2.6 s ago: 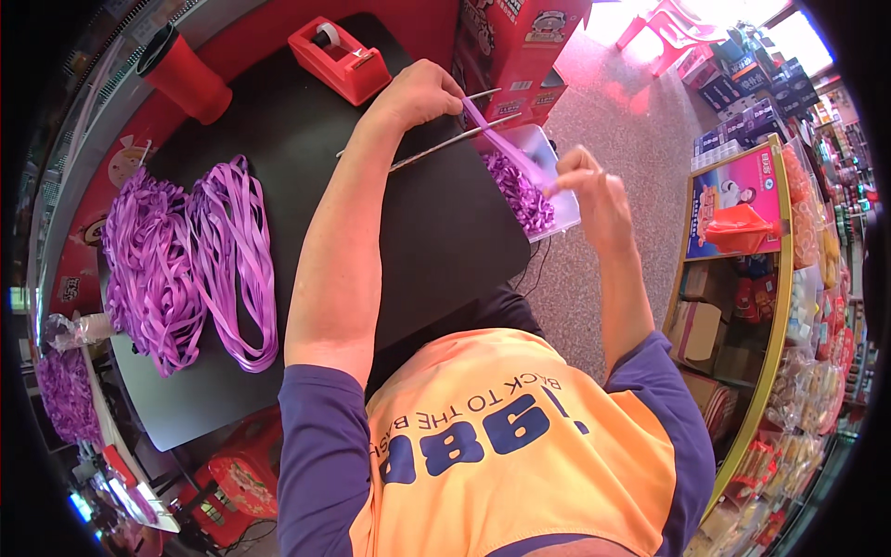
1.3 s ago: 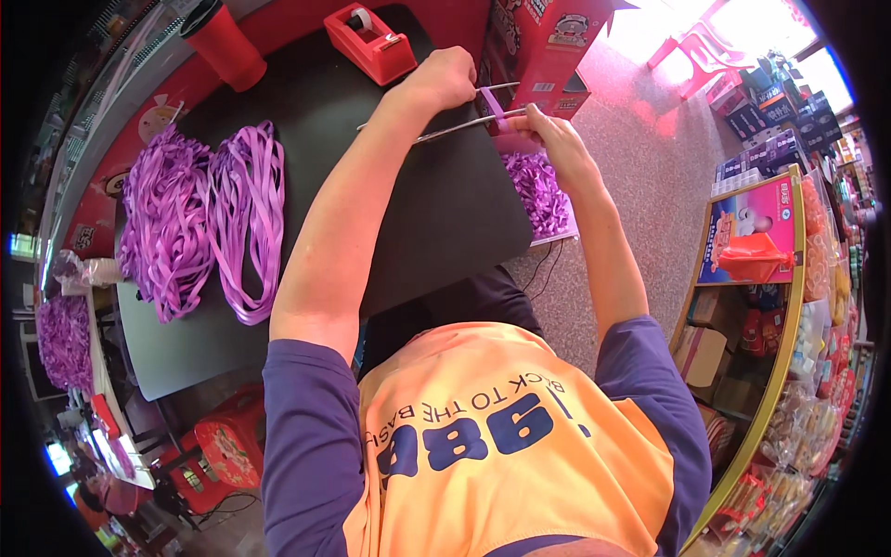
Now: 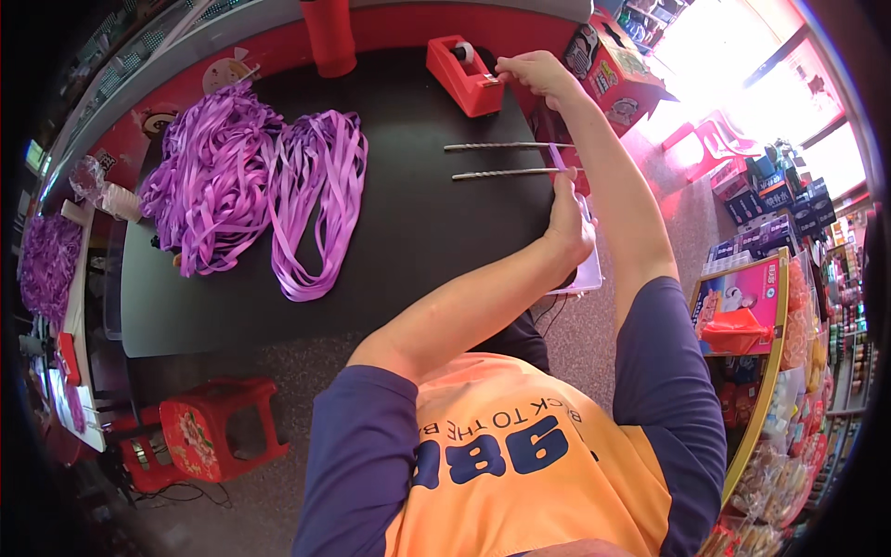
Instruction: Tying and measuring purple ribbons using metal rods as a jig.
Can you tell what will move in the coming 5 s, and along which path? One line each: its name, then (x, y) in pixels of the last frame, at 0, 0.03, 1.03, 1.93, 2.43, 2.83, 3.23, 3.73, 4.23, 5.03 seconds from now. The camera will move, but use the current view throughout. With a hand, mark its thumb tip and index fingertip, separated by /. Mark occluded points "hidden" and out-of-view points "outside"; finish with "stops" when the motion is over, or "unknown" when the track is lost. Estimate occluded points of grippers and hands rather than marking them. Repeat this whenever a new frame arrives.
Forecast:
left hand: (567, 164)/(571, 170) (567, 164)/(571, 170) (569, 170)/(591, 173) (570, 175)/(576, 177) (596, 187)/(555, 166) (595, 191)/(558, 164) (596, 193)/(553, 166) (601, 202)/(562, 170) (603, 201)/(560, 168) (592, 208)/(553, 174)
right hand: (502, 58)/(501, 66) (497, 59)/(497, 69) (502, 85)/(507, 94) (580, 128)/(575, 151) (600, 167)/(594, 191) (619, 174)/(602, 178) (622, 183)/(616, 179) (552, 153)/(554, 158) (553, 156)/(562, 155) (544, 165)/(529, 153)

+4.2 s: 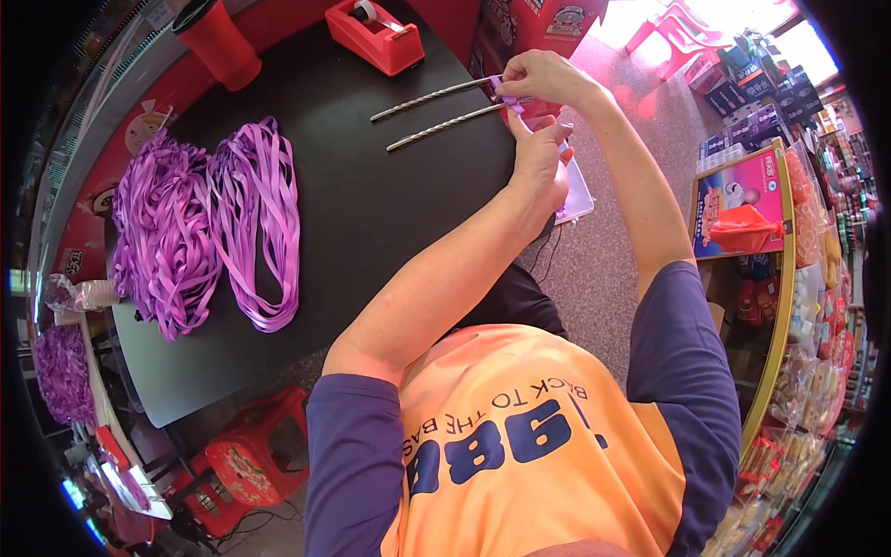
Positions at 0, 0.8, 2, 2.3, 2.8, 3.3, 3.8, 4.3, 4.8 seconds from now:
left hand: (570, 127)/(514, 100) (558, 137)/(508, 109) (557, 132)/(515, 102) (552, 125)/(524, 104) (549, 124)/(536, 116) (564, 132)/(511, 103) (570, 143)/(518, 101) (566, 141)/(515, 99) (517, 137)/(507, 85)
right hand: (502, 90)/(513, 86) (494, 102)/(475, 93) (524, 75)/(518, 91) (512, 87)/(503, 92) (490, 104)/(477, 108) (501, 98)/(514, 86) (509, 87)/(517, 86) (501, 92)/(507, 100) (487, 84)/(481, 89)

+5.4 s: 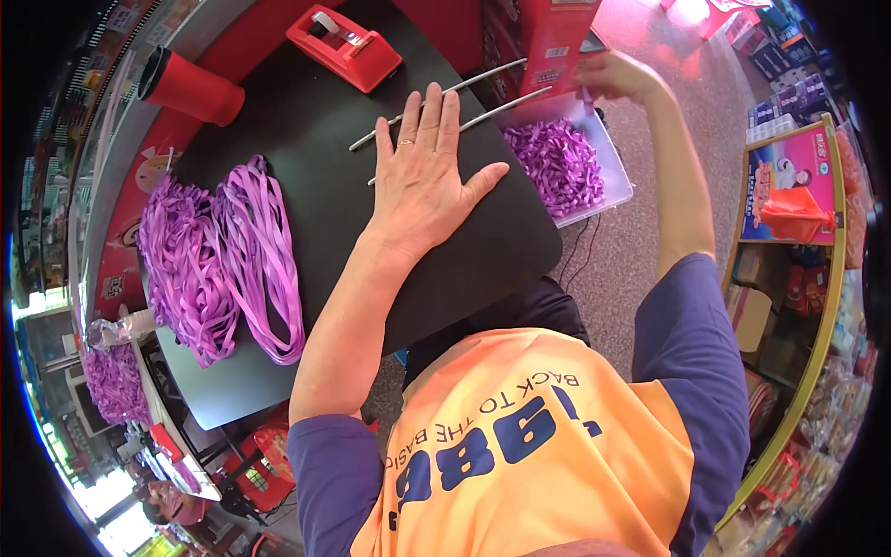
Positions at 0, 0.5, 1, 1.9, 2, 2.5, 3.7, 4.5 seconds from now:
purple ribbon: hidden hidden hidden (179, 262) (152, 315) (623, 294) (487, 94) (489, 104)
left hand: (500, 170)/(445, 93) (530, 266)/(532, 237) (378, 372)/(361, 366) (364, 362)/(362, 359) (365, 368)/(358, 365) (341, 392)/(346, 382) (481, 69)/(474, 64) (480, 67)/(468, 64)
right hand: (574, 84)/(577, 91) (596, 74)/(601, 63) (227, 182)/(231, 165) (169, 254)/(172, 245) (138, 301)/(146, 292) (654, 178)/(646, 166) (508, 90)/(495, 83) (506, 119)/(501, 112)

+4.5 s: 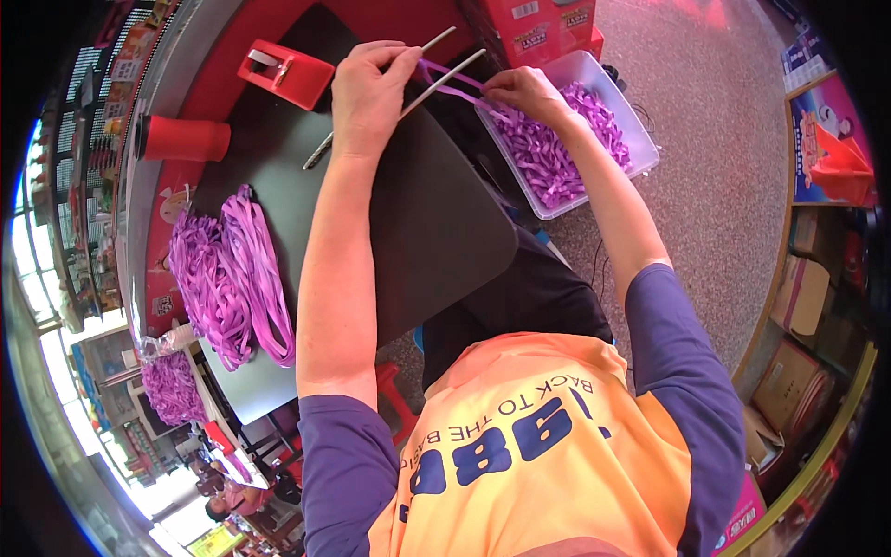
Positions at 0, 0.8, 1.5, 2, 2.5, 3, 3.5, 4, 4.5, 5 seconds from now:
purple ribbon: (457, 84) (461, 96) (492, 124) (560, 225) (466, 81) (483, 27) (418, 57) (307, 323) (376, 399) (379, 376)
left hand: (415, 51)/(408, 50) (416, 51)/(407, 54) (425, 47)/(421, 46) (435, 48)/(431, 49) (426, 54)/(421, 45) outside (107, 152)/(126, 109) (218, 415)/(211, 398) (291, 400)/(283, 396) (333, 394)/(314, 387)
right hand: (491, 95)/(486, 88) (507, 138)/(510, 133) (552, 210)/(549, 203) (622, 326)/(623, 320) (480, 101)/(462, 118) (592, 80)/(575, 70) (674, 111)/(659, 93) (518, 61)/(423, 89) (303, 318)/(310, 293) (337, 398)/(358, 359)

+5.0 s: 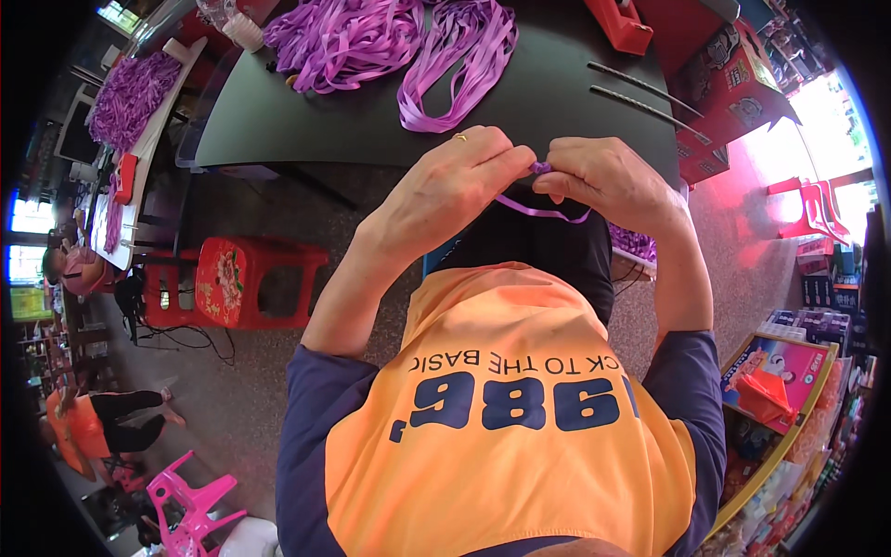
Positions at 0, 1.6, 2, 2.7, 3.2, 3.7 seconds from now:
purple ribbon: (540, 212) (520, 209) (521, 236) (571, 166) (552, 55) (527, 90)
left hand: (508, 184)/(527, 159) (520, 156)/(520, 142) (525, 172)/(529, 159) (527, 208)/(520, 158) (484, 259)/(490, 255) (455, 253)/(459, 245)
right hand: (540, 187)/(567, 182) (545, 163)/(550, 151) (554, 164)/(556, 162) (599, 55)/(588, 48) outside (534, 34)/(527, 4)

